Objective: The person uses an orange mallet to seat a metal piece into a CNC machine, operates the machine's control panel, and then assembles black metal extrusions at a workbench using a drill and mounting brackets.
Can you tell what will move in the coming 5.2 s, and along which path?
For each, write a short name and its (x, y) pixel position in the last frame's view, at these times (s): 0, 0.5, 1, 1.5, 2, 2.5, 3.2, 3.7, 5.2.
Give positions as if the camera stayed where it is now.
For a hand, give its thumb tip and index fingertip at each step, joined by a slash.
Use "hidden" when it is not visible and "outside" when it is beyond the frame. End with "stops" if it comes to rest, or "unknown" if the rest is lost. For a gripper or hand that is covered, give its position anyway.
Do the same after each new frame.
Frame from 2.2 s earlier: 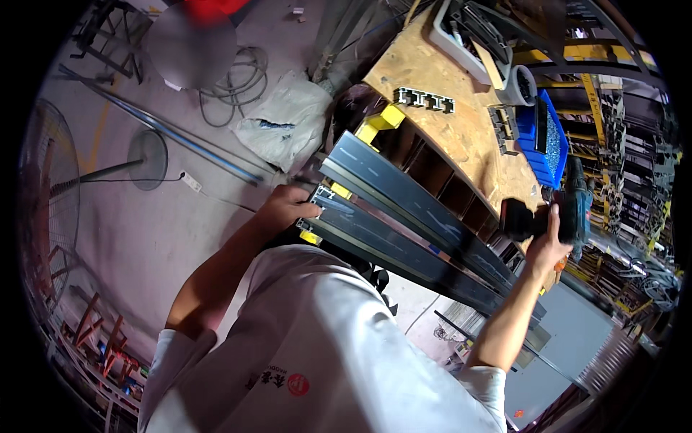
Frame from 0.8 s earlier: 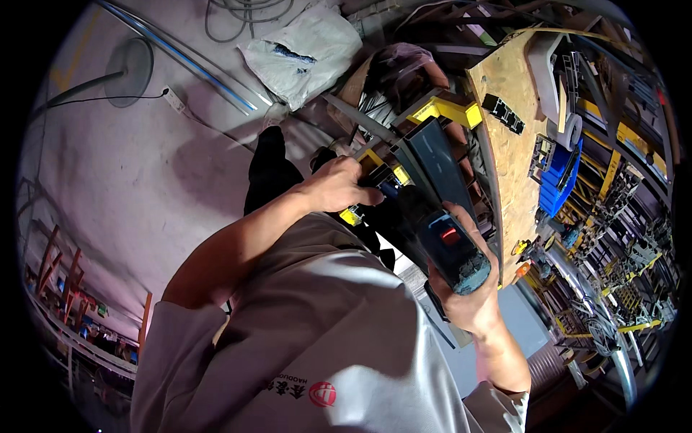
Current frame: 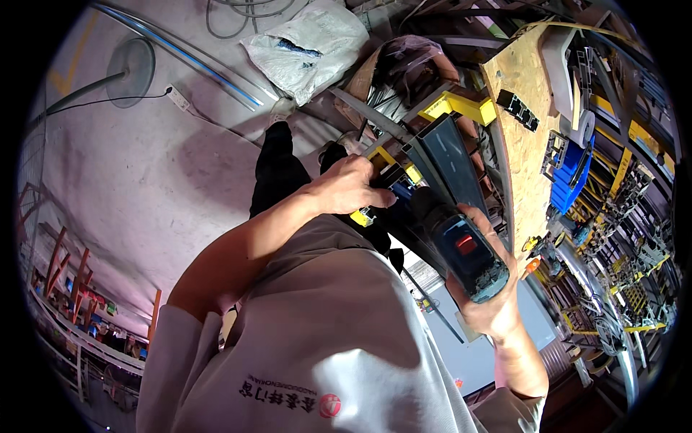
blue and black cordless drill: (461, 251) (459, 252) (454, 240) (454, 243) (440, 227) (473, 302) (416, 291) (405, 292) (401, 281)
right hand: (452, 277)/(462, 217) (458, 274)/(458, 213) (456, 259)/(456, 196) (454, 261)/(454, 199) (446, 256)/(449, 193) (456, 320)/(476, 258) (414, 306)/(427, 251) (400, 301)/(413, 252) (405, 291)/(406, 236)

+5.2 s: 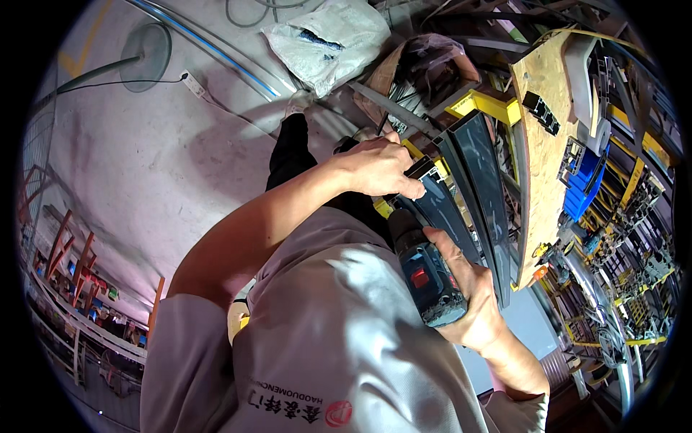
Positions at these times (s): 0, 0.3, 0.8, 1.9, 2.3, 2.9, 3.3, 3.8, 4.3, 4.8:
blue and black cordless drill: (426, 276) (419, 258) (568, 303) (575, 230) stops
short aluminium profile offcut: (416, 176) (416, 171) (398, 176) (349, 133) (318, 98) (335, 113) (390, 126) (451, 183) (480, 157) (455, 132)
left hand: (417, 194)/(384, 180) (417, 192)/(391, 176) (399, 188)/(389, 179) (351, 145)/(341, 129) (322, 121)/(320, 112) (341, 133)/(337, 114) (393, 154)/(386, 132) (442, 190)/(451, 160) (433, 119)/(427, 116) (436, 151)/(436, 139)
right hand: (429, 287)/(435, 229) (421, 280)/(427, 220) (543, 295)/(557, 274) (491, 203)/(516, 205) (385, 216)/(408, 174) (391, 225)/(400, 186) (370, 208)/(419, 145) (423, 199)/(490, 173) (456, 172)/(513, 146) (440, 155)/(487, 118)

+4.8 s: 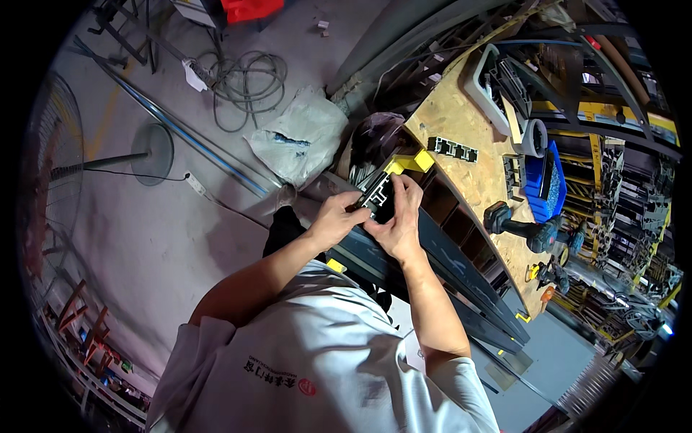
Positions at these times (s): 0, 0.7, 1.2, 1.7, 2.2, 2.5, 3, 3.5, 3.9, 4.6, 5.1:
left hand: (367, 212)/(369, 203) (364, 216)/(358, 202) (363, 217)/(358, 206) (364, 217)/(360, 207) (362, 217)/(358, 207) (368, 181)/(366, 174) (379, 180)/(383, 173) (367, 168)/(370, 160) (381, 179)/(385, 171) (358, 170)/(360, 158) (365, 207)/(367, 193)

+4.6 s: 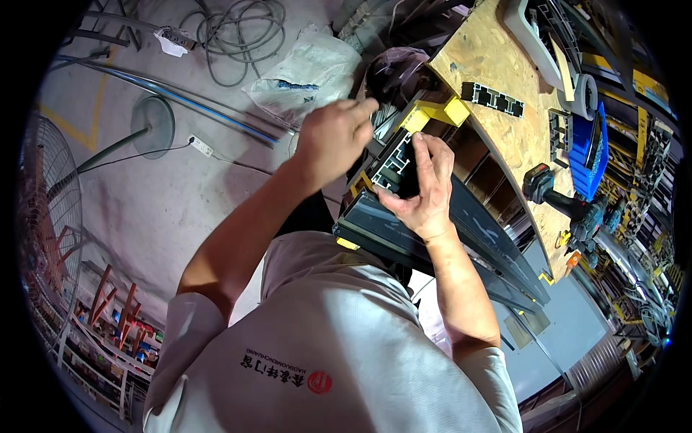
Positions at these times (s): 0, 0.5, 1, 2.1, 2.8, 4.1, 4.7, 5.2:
blue and black cordless drill: (580, 215) (580, 215) (580, 215) (580, 215) (580, 215) (580, 215) (571, 239) (506, 206)
short aluminium profile offcut: (395, 162) (399, 160) (396, 162) (397, 163) (399, 162) (380, 154) (390, 158) (398, 155)
left hand: (370, 125)/(372, 108) (380, 174)/(383, 154) (363, 192)/(369, 170) (382, 153)/(373, 154) (405, 168)/(384, 170) (383, 161)/(368, 161) (396, 157)/(386, 159) (401, 160)/(384, 164)
right hand: (384, 189)/(416, 133) (386, 187)/(418, 133) (384, 187)/(418, 133) (386, 188)/(417, 134) (391, 185)/(419, 132) (537, 202)/(554, 202) (547, 253)/(567, 214) (492, 243)/(499, 170)

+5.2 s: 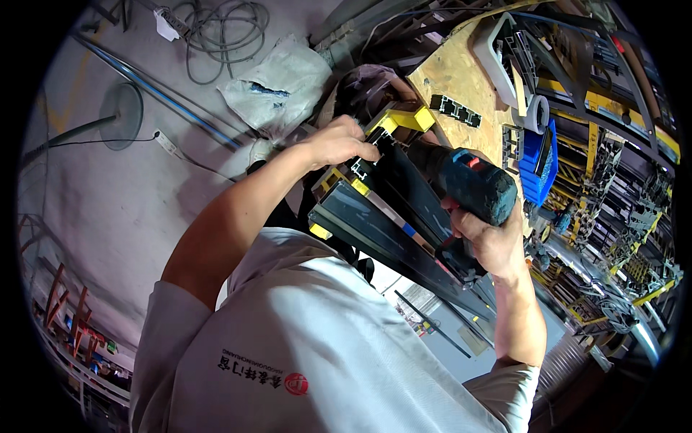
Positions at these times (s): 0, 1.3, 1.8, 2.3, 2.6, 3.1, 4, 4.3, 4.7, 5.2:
blue and black cordless drill: (469, 188) (459, 170) (457, 173) (459, 178) (462, 173) (451, 168) (439, 166) (484, 205) (435, 235) (429, 226)
right hand: (459, 218)/(462, 161) (451, 202)/(444, 161) (449, 198)/(441, 155) (451, 200)/(442, 148) (451, 189)/(446, 168) (443, 181)/(437, 160) (438, 190)/(430, 143) (470, 230)/(462, 173) (425, 266)/(423, 211) (421, 259)/(419, 201)

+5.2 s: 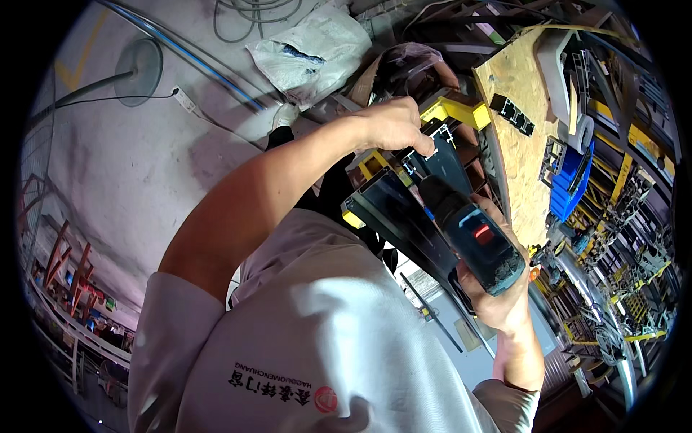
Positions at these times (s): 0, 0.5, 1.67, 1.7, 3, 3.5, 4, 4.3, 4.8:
blue and black cordless drill: (476, 238) (465, 225) (453, 213) (452, 214) (566, 316) (555, 251) (558, 245) stops
short aluminium profile offcut: (426, 147) (428, 149) (429, 147) (429, 148) (423, 147) (397, 97) (513, 169) (539, 190) (539, 190)
left hand: (429, 151)/(398, 145) (428, 153)/(393, 144) (428, 152)/(396, 147) (428, 153)/(397, 148) (406, 142)/(398, 132) (370, 91)/(355, 86) (487, 153)/(492, 136) (498, 188)/(506, 179) (408, 217)/(419, 202)
right hand: (462, 272)/(472, 211) (457, 253)/(466, 197) (451, 244)/(456, 183) (451, 243)/(456, 183) (548, 296)/(561, 292) (542, 226)/(557, 235) (520, 231)/(532, 231) (537, 223)/(544, 223) (568, 218)/(566, 219)

